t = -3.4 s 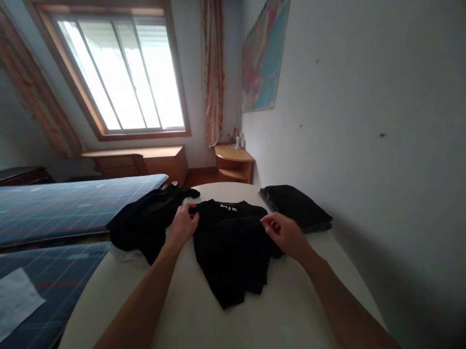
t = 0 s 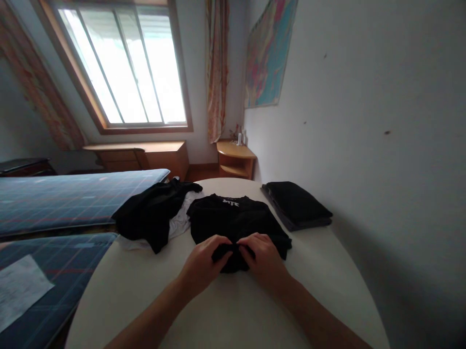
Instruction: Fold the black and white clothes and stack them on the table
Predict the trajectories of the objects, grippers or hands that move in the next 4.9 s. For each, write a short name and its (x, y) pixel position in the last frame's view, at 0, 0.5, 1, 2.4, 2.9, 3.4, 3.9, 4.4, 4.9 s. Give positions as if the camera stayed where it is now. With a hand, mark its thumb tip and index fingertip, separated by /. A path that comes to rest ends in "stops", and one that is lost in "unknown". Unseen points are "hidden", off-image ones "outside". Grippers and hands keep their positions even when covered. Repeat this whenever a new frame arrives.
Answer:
black T-shirt with white LIFE print: (234, 229) (241, 237) (231, 252) (233, 246) (229, 247) (229, 248) (234, 245) stops
left hand: (224, 252)/(230, 244) (210, 239)/(214, 235) (202, 239)/(204, 255) (224, 258)/(228, 256) (211, 237)/(211, 238) (212, 237)/(213, 238) (232, 270)/(231, 261) (225, 261)/(230, 261) (223, 248)/(226, 250)
right hand: (243, 246)/(238, 243) (286, 217)/(284, 217) (261, 246)/(257, 246) (272, 242)/(271, 241) (261, 261)/(268, 262) (248, 273)/(244, 278) (269, 230)/(266, 229) (270, 250)/(263, 253) (268, 267)/(261, 259)

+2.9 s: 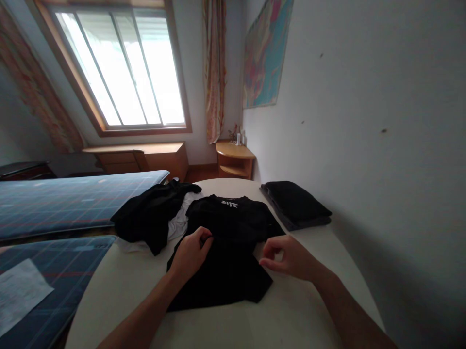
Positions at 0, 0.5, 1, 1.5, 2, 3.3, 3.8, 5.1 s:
black T-shirt with white LIFE print: (228, 248) (228, 248) (232, 246) (232, 248) (233, 249) (231, 263) (236, 268) (242, 288)
left hand: (210, 238)/(210, 239) (211, 238)/(212, 239) (231, 271)/(230, 261) (224, 262)/(229, 261) (222, 249)/(225, 250) unknown
right hand: (260, 261)/(267, 262) (247, 273)/(243, 278) (268, 230)/(264, 229) (269, 250)/(261, 254) (267, 267)/(260, 259) (261, 252)/(257, 244) (257, 263)/(261, 267) (279, 232)/(279, 226)

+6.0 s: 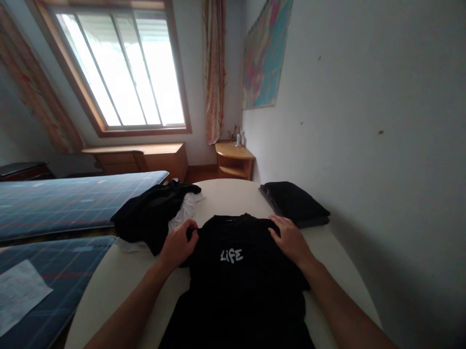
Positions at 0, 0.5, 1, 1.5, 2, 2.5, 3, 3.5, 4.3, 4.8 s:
black T-shirt with white LIFE print: (240, 289) (241, 288) (236, 281) (231, 251) (227, 257) (216, 262) (218, 269) (221, 269) (219, 266) (217, 262)
left hand: (194, 230)/(195, 229) (205, 248)/(204, 241) (184, 209)/(190, 210) (195, 203)/(195, 184) (188, 226)/(183, 219) (169, 226)/(174, 218) (214, 237)/(214, 225) (232, 246)/(228, 228) (239, 252)/(237, 233) (239, 254)/(238, 233)
right hand: (272, 227)/(268, 217) (271, 228)/(268, 227) (278, 203)/(274, 201) (257, 197)/(258, 180) (244, 280)/(235, 249) outside/(211, 296) (241, 252)/(237, 245) (269, 216)/(271, 216) (281, 217)/(278, 216) (244, 202)/(243, 200)

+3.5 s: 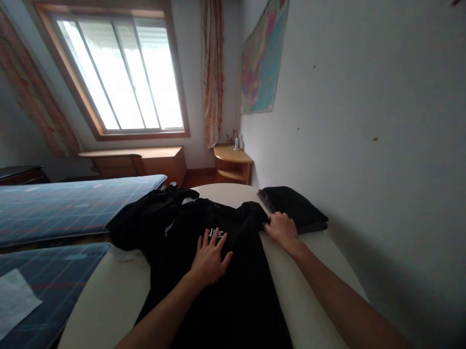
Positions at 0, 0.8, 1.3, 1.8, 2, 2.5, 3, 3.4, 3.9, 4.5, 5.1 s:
black T-shirt with white LIFE print: (218, 277) (216, 275) (215, 270) (214, 265) (214, 265) (215, 268) (216, 271) (214, 270) (213, 271) (216, 274) (217, 265)
left hand: (230, 253)/(226, 234) (237, 260)/(235, 240) (237, 262)/(236, 239) (238, 257)/(236, 238) (237, 254)/(236, 237) (237, 253)/(236, 236) (235, 254)/(237, 237) (245, 280)/(253, 256) outside (230, 248)/(232, 233) (220, 215)/(217, 206)
right hand: (268, 222)/(269, 222) (279, 223)/(277, 221) (242, 207)/(242, 205) (245, 197)/(245, 197) (241, 201)/(241, 196) (262, 214)/(266, 217) (280, 223)/(277, 219) (265, 230)/(264, 225) (274, 226)/(268, 222) (267, 232)/(268, 223) (264, 232)/(266, 215)

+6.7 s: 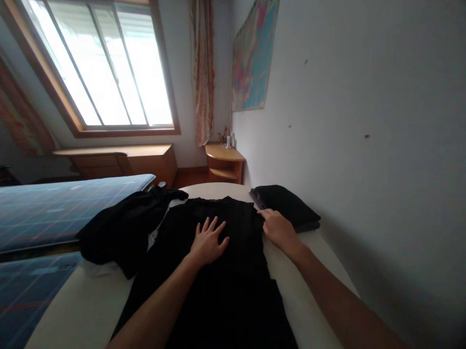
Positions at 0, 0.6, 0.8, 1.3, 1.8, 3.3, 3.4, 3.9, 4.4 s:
left hand: (228, 239)/(225, 223) (228, 238)/(225, 222) (227, 238)/(225, 222) (227, 238)/(225, 222) (232, 243)/(233, 226) (237, 214)/(240, 208) (242, 212)/(246, 209) (238, 211)/(242, 205) (247, 209)/(251, 204)
right hand: (266, 224)/(257, 218) (256, 223)/(258, 228) (261, 224)/(264, 223) (264, 200)/(265, 199) (259, 207)/(259, 195) (248, 238)/(246, 236) (248, 238)/(246, 237) (247, 238)/(237, 230) (258, 244)/(251, 231)

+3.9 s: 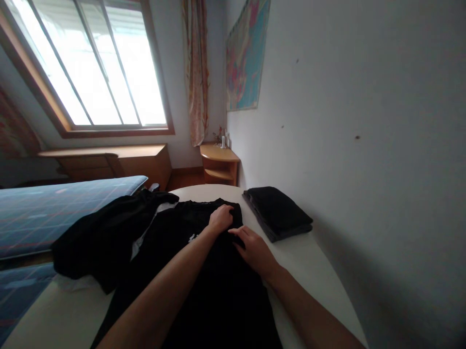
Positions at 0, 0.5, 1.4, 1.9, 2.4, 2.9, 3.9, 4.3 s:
left hand: (230, 214)/(235, 208) (239, 212)/(243, 207) (232, 206)/(236, 195) (232, 210)/(237, 202) (237, 215)/(240, 209) (241, 218)/(242, 208) (211, 214)/(212, 211) (201, 244)/(201, 230)
right hand: (238, 243)/(227, 235) (249, 249)/(242, 235) (257, 241)/(246, 238) (243, 241)/(239, 236) (240, 248)/(236, 242) (238, 244)/(242, 245) (245, 234)/(241, 230) (244, 233)/(240, 224)

